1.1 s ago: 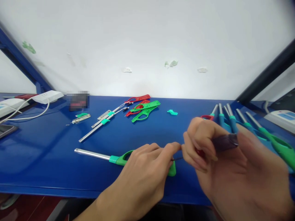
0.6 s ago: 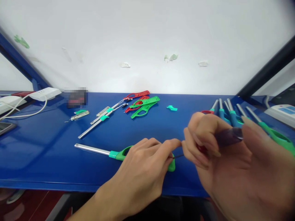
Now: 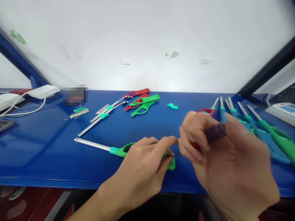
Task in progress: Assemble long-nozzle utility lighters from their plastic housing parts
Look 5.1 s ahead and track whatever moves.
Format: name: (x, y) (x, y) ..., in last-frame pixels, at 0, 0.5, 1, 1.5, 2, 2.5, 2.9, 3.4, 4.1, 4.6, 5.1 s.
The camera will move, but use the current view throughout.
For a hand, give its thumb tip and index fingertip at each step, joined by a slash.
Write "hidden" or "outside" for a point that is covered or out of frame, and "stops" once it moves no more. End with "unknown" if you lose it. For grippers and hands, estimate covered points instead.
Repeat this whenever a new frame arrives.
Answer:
screwdriver with dark purple handle: (208, 136) (206, 137) (195, 134) (209, 142) (204, 141) (209, 143) (208, 142) (207, 142) (206, 142) (206, 142) (211, 142)
left hand: (170, 156)/(180, 144) (171, 167)/(172, 162) (172, 169)/(172, 161) (172, 168)/(171, 162) (173, 167)/(173, 163) (171, 167)/(171, 160) stops
right hand: (225, 112)/(209, 146) (212, 108)/(207, 151) (214, 100)/(194, 145) (226, 112)/(208, 155) (225, 117)/(205, 158) (241, 109)/(213, 158) (227, 118)/(214, 156) unknown

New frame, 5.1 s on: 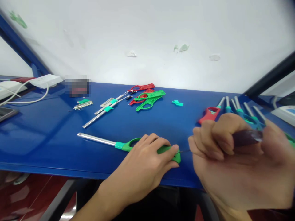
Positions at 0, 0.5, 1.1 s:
screwdriver with dark purple handle: (235, 139) (224, 140) (201, 133)
right hand: (270, 111)/(237, 157) (265, 115)/(229, 157) (220, 111)/(195, 115)

